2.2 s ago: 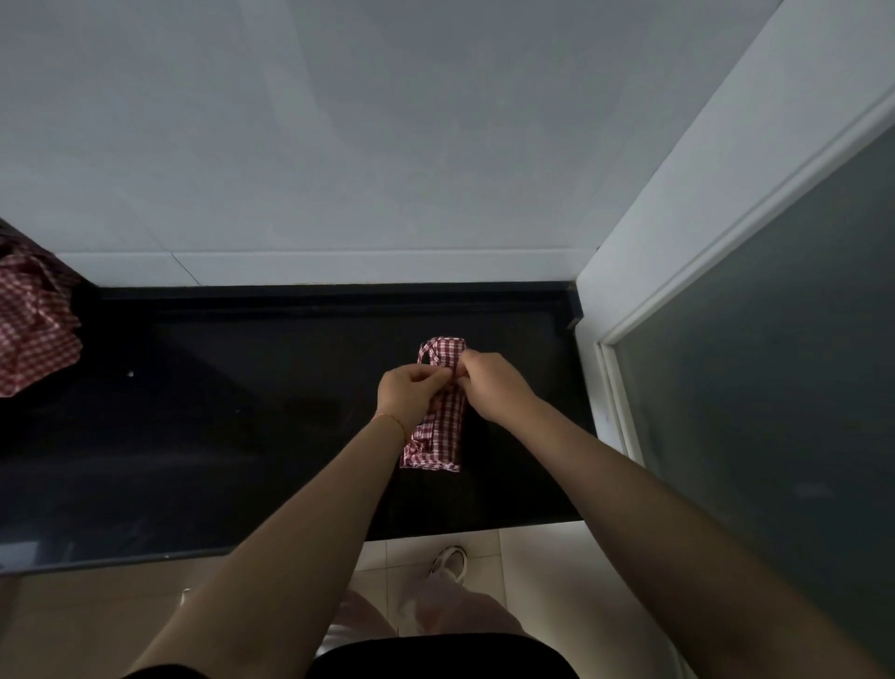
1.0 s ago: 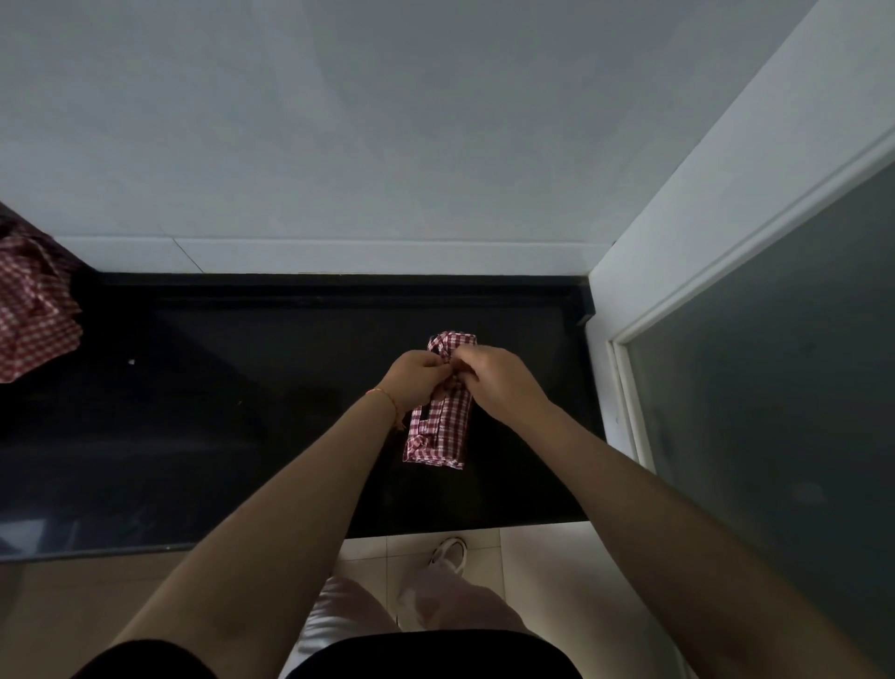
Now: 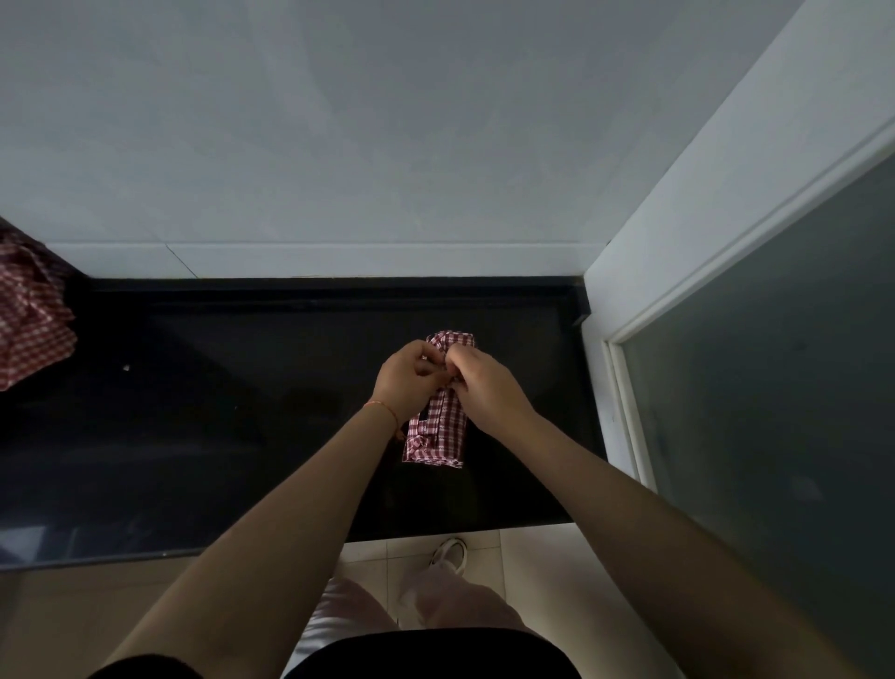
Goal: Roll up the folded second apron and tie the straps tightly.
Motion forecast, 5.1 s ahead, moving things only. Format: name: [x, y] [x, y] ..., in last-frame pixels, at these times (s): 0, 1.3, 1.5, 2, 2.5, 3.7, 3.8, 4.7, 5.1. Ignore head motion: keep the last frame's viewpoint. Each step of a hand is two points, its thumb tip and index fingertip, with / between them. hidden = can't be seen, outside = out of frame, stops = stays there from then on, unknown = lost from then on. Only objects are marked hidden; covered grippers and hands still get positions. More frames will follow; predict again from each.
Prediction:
rolled dark red plaid apron: [442, 400] [437, 335] [432, 318] [428, 260] [448, 226] [436, 84] [438, 36] hidden hidden
left hand: [451, 370]/[444, 363] [432, 299]/[428, 311] [430, 291]/[423, 286] [454, 218]/[451, 215] [470, 183]/[464, 187] outside/[394, 6] outside unknown
right hand: [452, 376]/[447, 373] [466, 302]/[452, 300] [459, 295]/[445, 294] [470, 228]/[463, 229] [495, 192]/[480, 180] outside outside unknown

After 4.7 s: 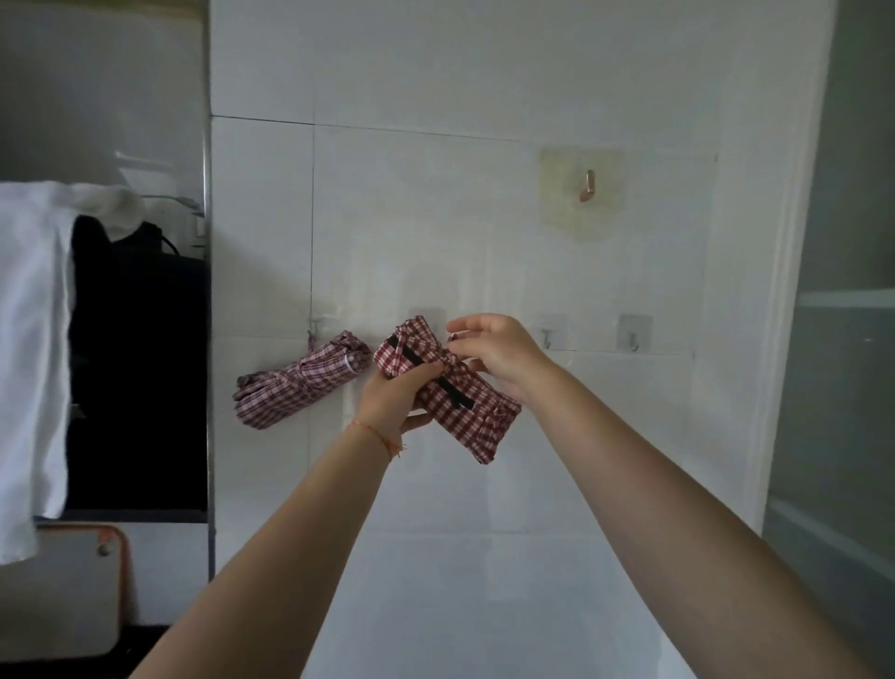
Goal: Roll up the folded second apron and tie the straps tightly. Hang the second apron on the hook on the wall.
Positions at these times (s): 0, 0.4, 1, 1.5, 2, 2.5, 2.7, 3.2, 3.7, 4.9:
rolled dark red plaid apron: [449, 388] [439, 405] [430, 377] [432, 383] [433, 386] [431, 386] [430, 392] [419, 392] [434, 416] [434, 416]
left hand: [443, 364]/[430, 359] [434, 383]/[424, 386] [426, 365]/[430, 370] [425, 368]/[428, 372] [424, 368]/[431, 372] [418, 383]/[407, 390] [418, 397]/[414, 408] [412, 406]/[418, 416] [343, 644]/[350, 653] outside
right hand: [450, 349]/[445, 333] [438, 358]/[431, 357] [428, 330]/[422, 338] [430, 336]/[425, 332] [425, 338]/[425, 340] [426, 412]/[438, 390] [428, 395]/[443, 389] [426, 395]/[428, 351] [399, 642]/[391, 656] outside

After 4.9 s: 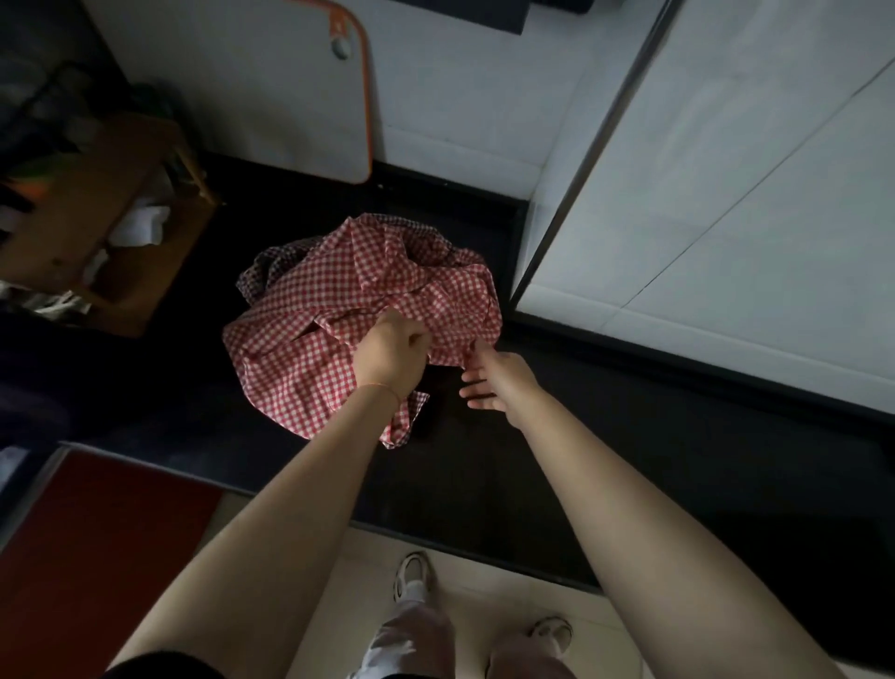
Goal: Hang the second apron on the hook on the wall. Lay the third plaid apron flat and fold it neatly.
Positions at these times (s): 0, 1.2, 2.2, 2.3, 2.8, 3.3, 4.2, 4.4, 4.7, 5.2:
red and white gingham apron: [357, 325] hidden outside outside outside outside outside outside outside outside
left hand: [422, 332]/[424, 341] [637, 194]/[620, 228] [713, 505]/[672, 447] [715, 513]/[671, 465] [687, 460]/[706, 408] [678, 407]/[670, 396] [691, 484]/[660, 443] [704, 452]/[689, 455] [712, 431]/[706, 395] [750, 521]/[745, 503]
right hand: [473, 341]/[465, 365] [659, 289]/[662, 300] [790, 521]/[782, 465] [783, 523]/[785, 472] [762, 476]/[777, 427] [893, 428]/[890, 432] [773, 508]/[784, 474] [783, 504]/[795, 518] [819, 539]/[807, 531] [794, 560]/[786, 540]

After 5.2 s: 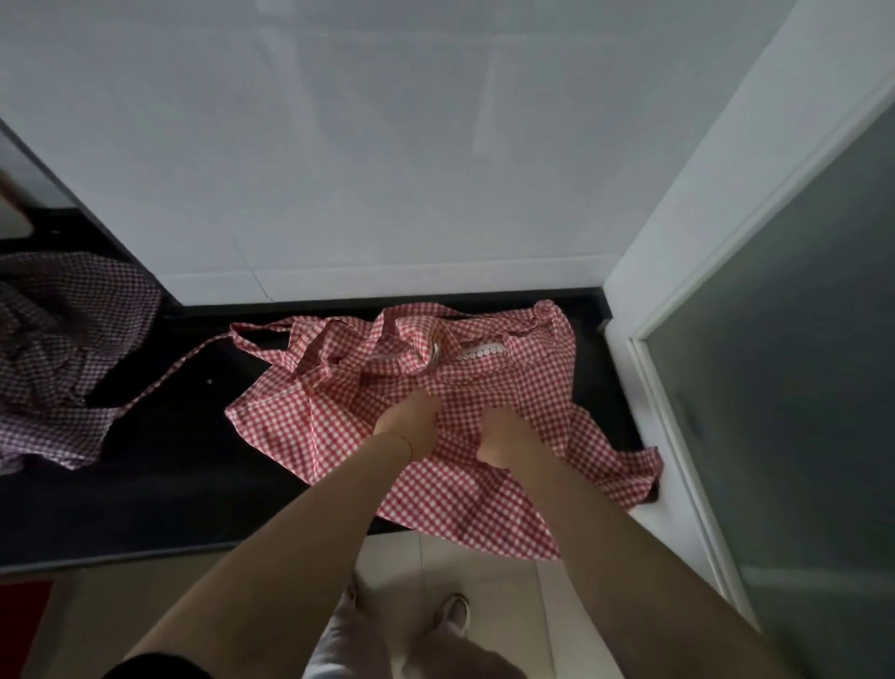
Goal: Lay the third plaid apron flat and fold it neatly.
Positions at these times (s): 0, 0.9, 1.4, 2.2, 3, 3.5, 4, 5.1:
red and white gingham apron: [447, 420] [458, 343] [432, 176] hidden [365, 415] [391, 417] [401, 417] [414, 445]
left hand: [430, 422]/[440, 409] [375, 199]/[363, 227] outside unknown
right hand: [476, 442]/[481, 428] [526, 291]/[533, 297] outside unknown

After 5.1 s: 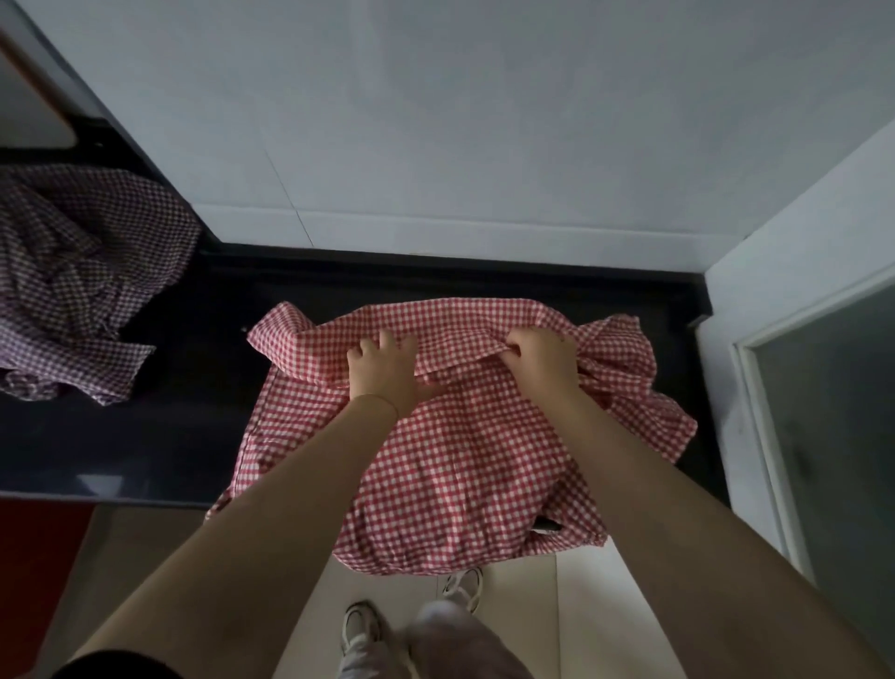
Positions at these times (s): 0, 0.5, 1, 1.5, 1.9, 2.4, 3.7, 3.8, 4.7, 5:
red and white gingham apron: [454, 427] [481, 438] [467, 403] [425, 402] [461, 378] [479, 393] [475, 419] [478, 421] [486, 416] [487, 404]
left hand: [437, 384]/[406, 343] [350, 313]/[351, 337] outside outside outside outside outside outside outside outside
right hand: [504, 345]/[510, 360] [606, 278]/[603, 285] outside unknown

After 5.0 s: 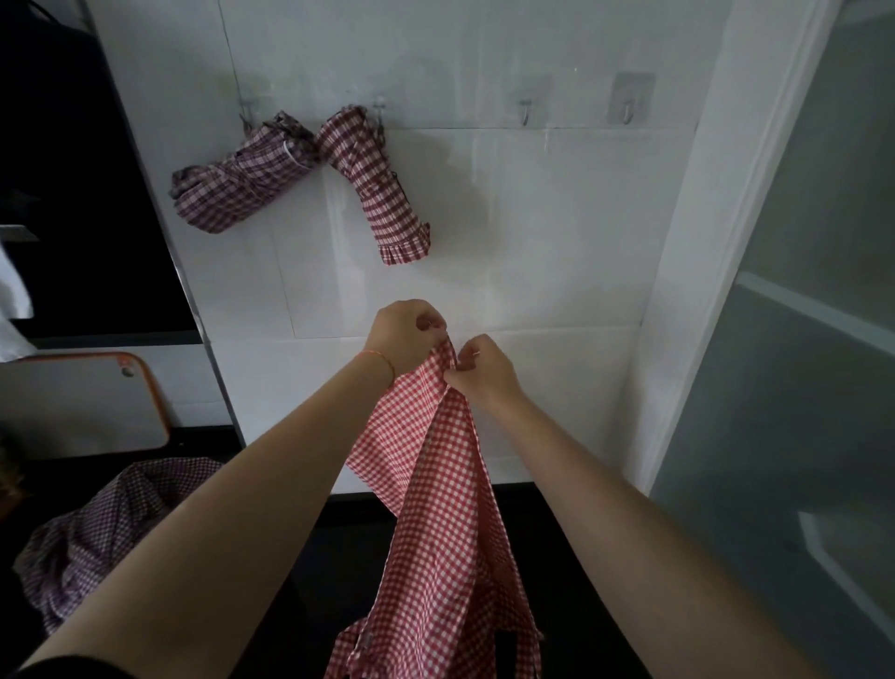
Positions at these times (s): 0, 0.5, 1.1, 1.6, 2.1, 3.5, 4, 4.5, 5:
red and white gingham apron: [445, 532] [451, 520] [449, 524] [476, 492] [497, 385] [415, 609] [393, 613] [400, 594] [399, 548]
left hand: [436, 326]/[440, 325] [427, 309]/[430, 305] [423, 337]/[426, 326] [388, 277]/[393, 275] [335, 345]/[337, 333] [316, 581]/[298, 555] [315, 559]/[311, 559] [308, 536]/[296, 542] [345, 600]/[324, 552]
right hand: [448, 370]/[458, 360] [427, 391]/[452, 388] [450, 366]/[463, 364] [499, 387]/[511, 393] [558, 295]/[553, 276] [397, 603]/[398, 540] [366, 548]/[365, 550] [399, 536]/[409, 529] [399, 623]/[413, 549]

